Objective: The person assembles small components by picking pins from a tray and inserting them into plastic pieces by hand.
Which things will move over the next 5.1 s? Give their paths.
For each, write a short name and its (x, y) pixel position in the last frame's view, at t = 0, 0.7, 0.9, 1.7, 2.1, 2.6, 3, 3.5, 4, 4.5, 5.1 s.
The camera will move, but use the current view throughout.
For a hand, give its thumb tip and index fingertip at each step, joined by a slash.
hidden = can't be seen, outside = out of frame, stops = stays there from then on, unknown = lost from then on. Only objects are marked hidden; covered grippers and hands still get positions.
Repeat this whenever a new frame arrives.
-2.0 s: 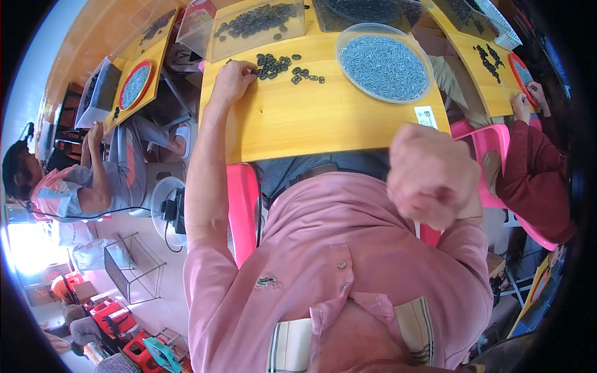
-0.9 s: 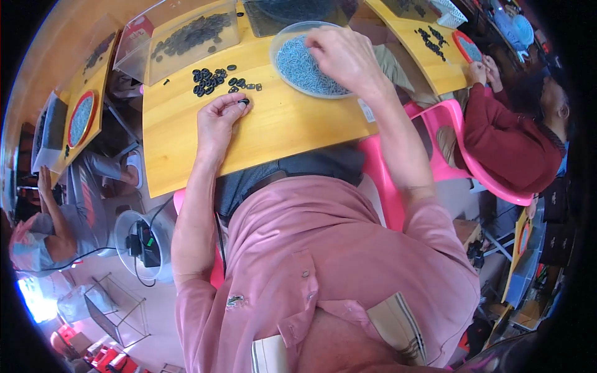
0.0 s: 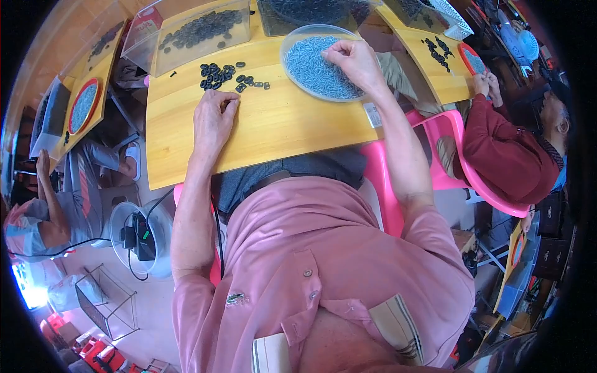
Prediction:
black oval plastic shell: (241, 102) (227, 106) (227, 106) (227, 106) hidden hidden hidden hidden hidden hidden hidden
small black plastic insert: (267, 86) (267, 86) (267, 86) (259, 84) (253, 84) (255, 94) (259, 88) (260, 91) (260, 93) (260, 95) (259, 89)
small metal spring pin: (323, 54) (272, 97) (270, 97) hidden hidden hidden hidden (260, 97) (260, 97) (260, 97) hidden
left hand: (236, 101)/(235, 98) (271, 108)/(266, 100) (266, 106)/(263, 100) (221, 83)/(222, 81) (234, 89)/(239, 86) (235, 91)/(242, 88) (243, 92)/(249, 91) (253, 95)/(257, 96) stops
right hand: (327, 54)/(329, 54) (272, 96)/(274, 97) (270, 96)/(271, 97) (265, 79)/(267, 79) (262, 84)/(262, 81) (262, 93)/(258, 88) (265, 87)/(263, 89) (265, 88)/(264, 91) (266, 90)/(264, 92) (265, 92)/(263, 95) (265, 86)/(263, 88)

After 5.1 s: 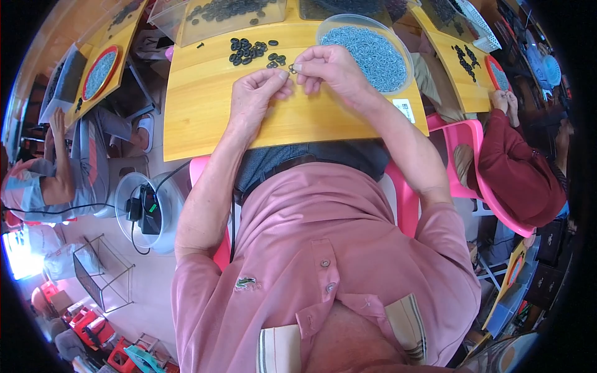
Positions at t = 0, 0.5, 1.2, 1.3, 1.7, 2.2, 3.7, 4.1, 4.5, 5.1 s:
black oval plastic shell: hidden hidden (262, 82) (261, 83) (275, 80) (280, 76) (284, 76) (287, 76) (287, 76) (289, 80)
left hand: (284, 73)/(289, 75) (281, 72)/(286, 75) (260, 86)/(254, 79) (260, 85)/(255, 80) (273, 84)/(275, 75) (279, 77)/(278, 65) (284, 82)/(283, 67) (286, 83)/(285, 69) (284, 81)/(283, 68) (288, 84)/(285, 74)

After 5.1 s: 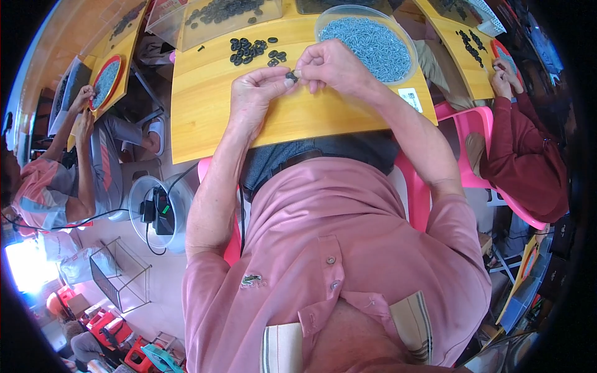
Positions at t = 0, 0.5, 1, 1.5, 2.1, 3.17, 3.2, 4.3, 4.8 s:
left hand: (289, 80)/(287, 70) (295, 83)/(292, 66) (292, 85)/(289, 66) (297, 85)/(293, 70) (301, 85)/(295, 70) (297, 81)/(292, 67) (296, 81)/(291, 67) (238, 57)/(237, 49) (255, 60)/(258, 55)
right hand: (303, 72)/(302, 75) (302, 68)/(302, 73) (298, 73)/(298, 77) (295, 76)/(303, 83) (298, 76)/(305, 85) (300, 76)/(299, 78) (301, 74)/(297, 76) (266, 10)/(262, 7) (308, 57)/(305, 56)

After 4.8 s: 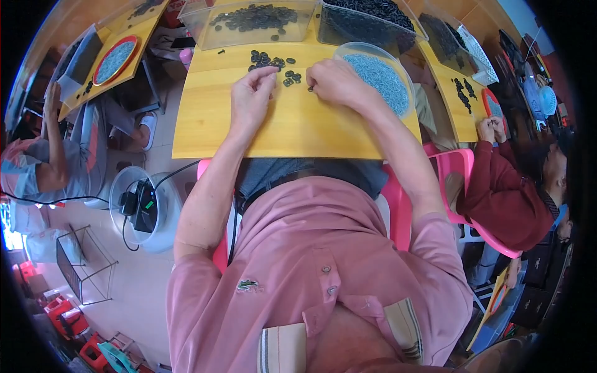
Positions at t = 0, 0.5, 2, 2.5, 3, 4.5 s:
small metal spring pin: hidden hidden (367, 67) (312, 83) (308, 83) (309, 91)
left hand: (273, 76)/(276, 71) (300, 97)/(300, 87) (295, 93)/(297, 87) (302, 95)/(303, 90) (298, 91)/(299, 87) (301, 92)/(300, 86)
right hand: (319, 83)/(316, 81) (313, 94)/(313, 91) (373, 68)/(368, 61) (318, 85)/(315, 79) (315, 84)/(312, 77) (317, 92)/(314, 86)

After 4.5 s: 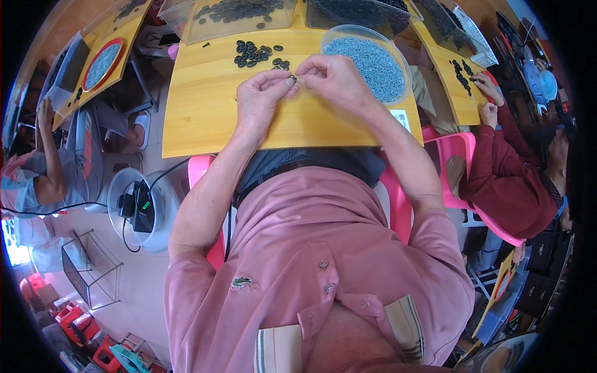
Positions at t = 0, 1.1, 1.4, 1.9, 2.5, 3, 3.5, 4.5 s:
small black plastic insert: (293, 78) (293, 77) (296, 74) (293, 70) (320, 45) (317, 47) (315, 49) (302, 67)
left hand: (290, 80)/(289, 73) (288, 77)/(288, 70) (289, 78)/(289, 72) (292, 78)/(292, 74) (279, 69)/(278, 58) (268, 67)/(267, 60) (269, 65)/(265, 58) (287, 80)/(287, 70)
right hand: (306, 78)/(303, 72) (303, 78)/(300, 74) (303, 75)/(302, 72) (298, 71)/(295, 70) (325, 48)/(322, 47) (322, 49)/(322, 49) (320, 50)/(320, 52) (309, 70)/(309, 70)

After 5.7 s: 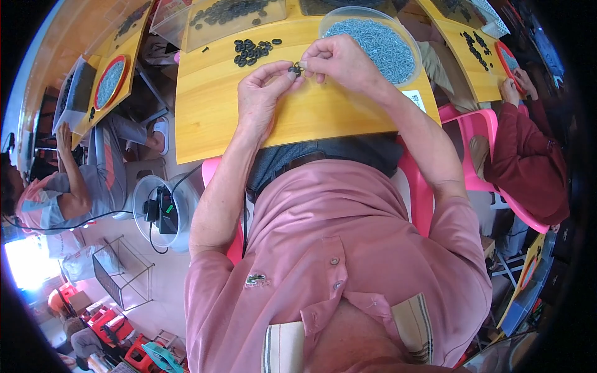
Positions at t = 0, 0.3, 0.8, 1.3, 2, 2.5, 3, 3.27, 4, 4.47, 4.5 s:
black oval plastic shell: (295, 71) (295, 71) (297, 73) (299, 76) (302, 72) (298, 71) (297, 80) (297, 81) (307, 75) hidden hidden
left hand: (291, 74)/(290, 65) (292, 74)/(291, 65) (294, 76)/(294, 67) (297, 78)/(294, 70) (302, 81)/(298, 63) (300, 83)/(293, 65) (305, 87)/(300, 72) (304, 87)/(298, 75) (292, 79)/(276, 49) (240, 58)/(242, 50) (240, 58)/(240, 50)
right hand: (307, 64)/(306, 66) (306, 65)/(305, 69) (308, 66)/(306, 70) (306, 69)/(308, 74) (306, 65)/(309, 71) (304, 69)/(307, 76) (304, 76)/(311, 85) (302, 78)/(309, 86) (310, 68)/(313, 72) (289, 18)/(287, 16) (294, 30)/(293, 28)

